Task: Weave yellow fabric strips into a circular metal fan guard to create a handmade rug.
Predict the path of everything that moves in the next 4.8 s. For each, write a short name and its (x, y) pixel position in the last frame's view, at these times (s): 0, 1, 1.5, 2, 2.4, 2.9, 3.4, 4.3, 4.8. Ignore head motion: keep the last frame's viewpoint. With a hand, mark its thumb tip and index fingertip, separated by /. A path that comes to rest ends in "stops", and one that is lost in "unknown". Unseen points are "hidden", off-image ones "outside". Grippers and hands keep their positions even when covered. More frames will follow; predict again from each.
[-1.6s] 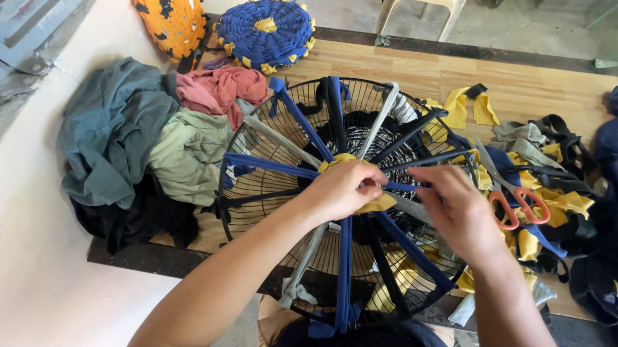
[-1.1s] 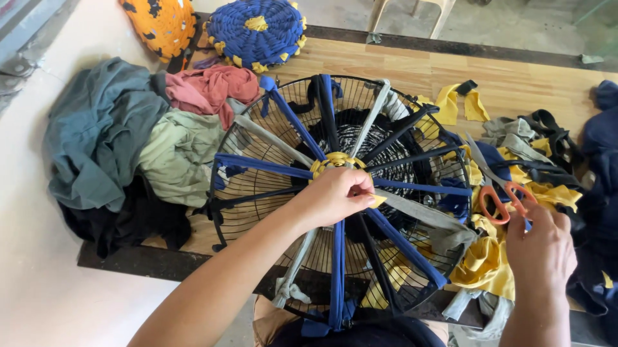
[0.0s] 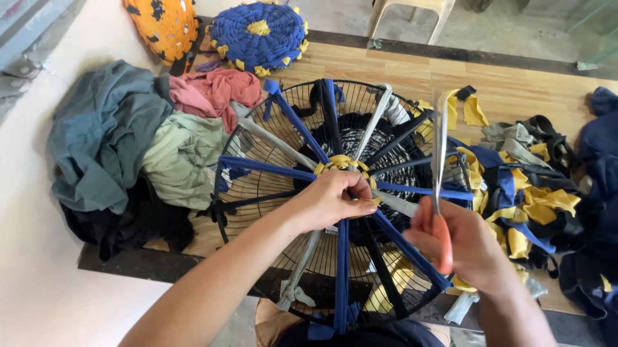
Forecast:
orange-handled scissors: (437, 204) (411, 233) (410, 241) (416, 243) (408, 184) (388, 188) (397, 184) (403, 243) (382, 237)
woven yellow fabric strip: (373, 198) (360, 190) (366, 197) (361, 196) (369, 205) (374, 213) (379, 207) (363, 193) (362, 194)
left hand: (375, 212)/(366, 208) (366, 193)/(364, 191) (371, 200)/(356, 191) (368, 198)/(349, 191) (368, 209)/(372, 198) (377, 213)/(373, 213) (377, 211)/(377, 212) (365, 196)/(368, 198) (368, 198)/(368, 203)
right hand: (409, 233)/(413, 231) (411, 263)/(442, 255) (411, 261)/(429, 258) (422, 265)/(441, 265) (403, 219)/(397, 214) (386, 218)/(387, 213) (395, 214)/(393, 208) (417, 265)/(434, 260) (405, 255)/(422, 259)

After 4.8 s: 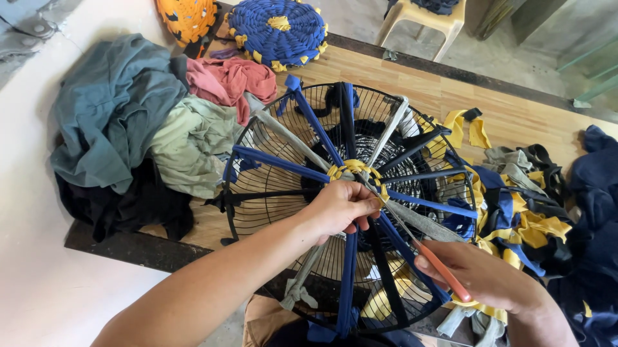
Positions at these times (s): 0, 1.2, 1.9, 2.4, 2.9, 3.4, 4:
orange-handled scissors: (415, 241) (434, 246) (508, 225) (526, 226) stops
long yellow fabric strip: hidden hidden hidden (467, 166) (539, 112) (400, 91) (359, 232)
woven yellow fabric strip: (380, 198) (381, 195) (371, 205) (389, 222) (394, 225) stops
left hand: (379, 203)/(377, 207) (376, 204)/(374, 209) (372, 218)/(364, 212) (376, 219)/(374, 212) (503, 153)/(489, 83) (376, 47)/(384, 19) (299, 163)/(300, 151)
right hand: (411, 263)/(425, 269) (416, 271)/(425, 268) (489, 247)/(510, 266) (473, 156)/(477, 152) (583, 70)/(581, 66) (457, 187)/(450, 175) (455, 257)/(450, 232)

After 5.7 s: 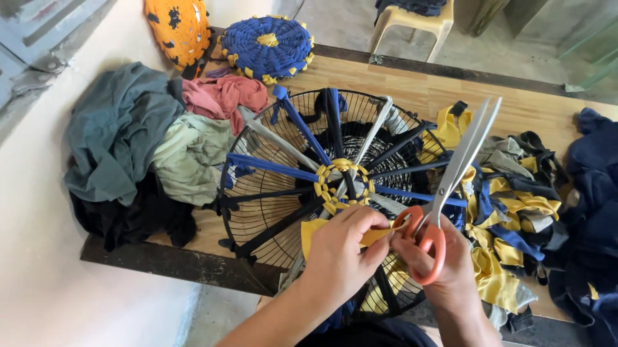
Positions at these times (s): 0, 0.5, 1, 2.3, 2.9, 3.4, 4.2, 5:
orange-handled scissors: (440, 199) (462, 204) (437, 239) (419, 268) (424, 273) (451, 250) (422, 242) (432, 238)
long yellow fabric strip: (314, 234) (335, 229) (396, 234) (392, 235) (389, 240) (385, 238) (386, 235) (397, 239)
left hand: (388, 237)/(382, 225) (399, 254)/(393, 248) (386, 232)/(377, 234) (390, 237)/(389, 236) (382, 229)/(384, 234) (371, 224)/(373, 225) (367, 218)/(373, 213) (384, 224)/(377, 219)
right hand: (396, 243)/(403, 227) (414, 241)/(423, 224) (445, 288)/(419, 253) (451, 330)/(425, 294) (445, 297)/(437, 307) (447, 293)/(445, 291) (433, 292)/(411, 273) (425, 287)/(417, 272)

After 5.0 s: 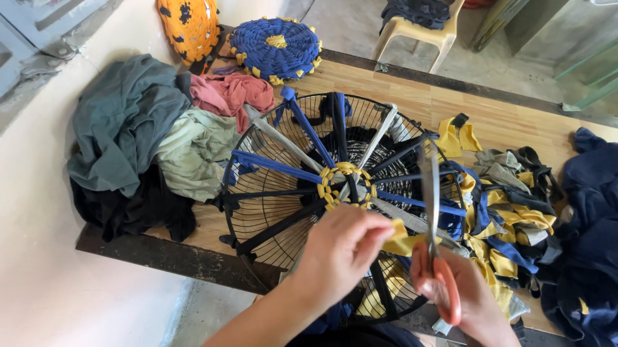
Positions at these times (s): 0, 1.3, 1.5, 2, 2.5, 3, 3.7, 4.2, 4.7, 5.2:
orange-handled scissors: (433, 241) (408, 262) (410, 263) (412, 265) (444, 246) (492, 229) stops
long yellow fabric strip: (398, 241) (385, 239) (385, 239) (383, 239) (383, 238) (382, 236) (469, 234) (409, 244) (380, 215) (376, 215)
woven yellow fabric strip: (344, 199) (344, 199) (344, 199) (344, 199) (344, 199) (344, 199) (344, 199) (365, 234) (364, 216) (362, 218)
left hand: (386, 227)/(379, 221) (377, 214)/(367, 214) (375, 212)/(366, 214) (372, 209)/(363, 211) (365, 206)/(361, 207) (362, 201)/(361, 196) (340, 203)/(347, 198) (363, 228)/(363, 229) (363, 213)/(364, 209) (361, 212)/(365, 210)
right hand: (423, 290)/(414, 276) (412, 305)/(413, 295) (413, 305)/(419, 299) (413, 305)/(418, 298) (444, 277)/(442, 275) (505, 235)/(534, 232) (588, 218)/(572, 218) (404, 215)/(401, 211) (377, 215)/(377, 205) (377, 219)/(373, 214)

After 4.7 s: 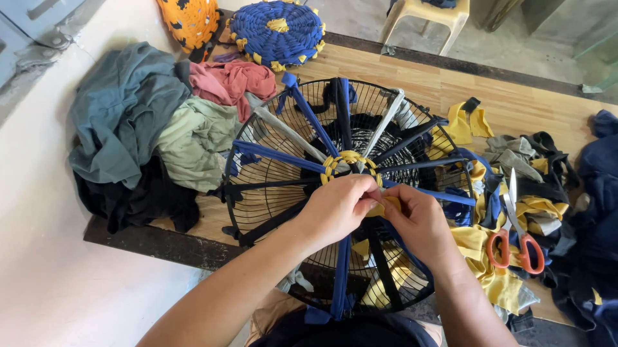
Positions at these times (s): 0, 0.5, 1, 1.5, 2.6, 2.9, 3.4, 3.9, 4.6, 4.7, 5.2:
long yellow fabric strip: (390, 205) (387, 206) (390, 207) (387, 208) (389, 217) (390, 226) (381, 210) (383, 211) (383, 212) (381, 212) (409, 211)
woven yellow fabric strip: (375, 207) (372, 209) (375, 208) (373, 207) (376, 207) (370, 205) (366, 202) (370, 201) (369, 203) (367, 205) (362, 199)
left hand: (373, 203)/(374, 199) (371, 203)/(375, 200) (374, 210)/(372, 205) (374, 212)/(369, 206) (378, 219)/(370, 214) (371, 220)/(365, 216) (350, 220)/(343, 216) (343, 227)/(364, 190) (363, 218)/(356, 213) (354, 214)/(347, 214) (338, 196)/(339, 201)
right hand: (387, 205)/(388, 196) (387, 210)/(383, 204) (389, 213)/(386, 204) (387, 213)/(383, 207) (388, 211)/(381, 213) (398, 209)/(399, 200) (391, 208)/(387, 207) (392, 205)/(389, 213) (392, 203)/(388, 210) (392, 202)/(390, 210) (447, 216)/(446, 221)

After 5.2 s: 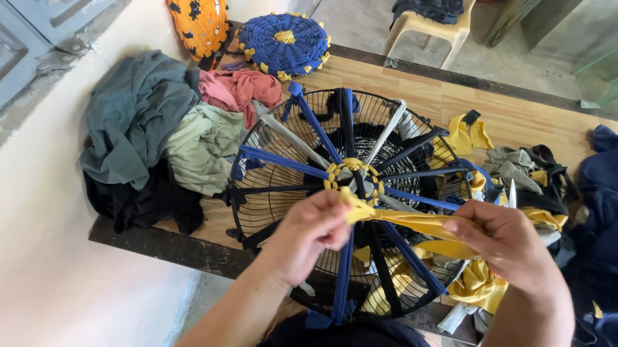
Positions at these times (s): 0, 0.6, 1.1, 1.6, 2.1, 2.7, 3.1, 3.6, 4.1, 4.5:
long yellow fabric strip: (410, 221) (426, 222) (400, 251) (387, 243) (400, 241) (402, 242) (396, 241) (388, 241) stops
woven yellow fabric strip: (365, 206) (353, 202) (364, 212) (367, 222) (370, 222) (374, 218) (377, 222) stops
left hand: (341, 204)/(342, 209) (343, 216)/(324, 209) (361, 228)/(363, 225) (366, 237)/(370, 229) (370, 247)/(375, 231) (378, 239)/(374, 235) (374, 233)/(368, 229) (376, 239)/(372, 230) (375, 237)/(369, 229) (375, 234)/(369, 228)
right hand: (448, 227)/(447, 232) (522, 237)/(507, 234) (419, 228)/(419, 214) (382, 243)/(381, 231) (385, 237)/(389, 229) (381, 236)/(384, 229) (388, 233)/(388, 229) (387, 237)/(387, 234) (389, 238)/(384, 234) (388, 237)/(385, 228)

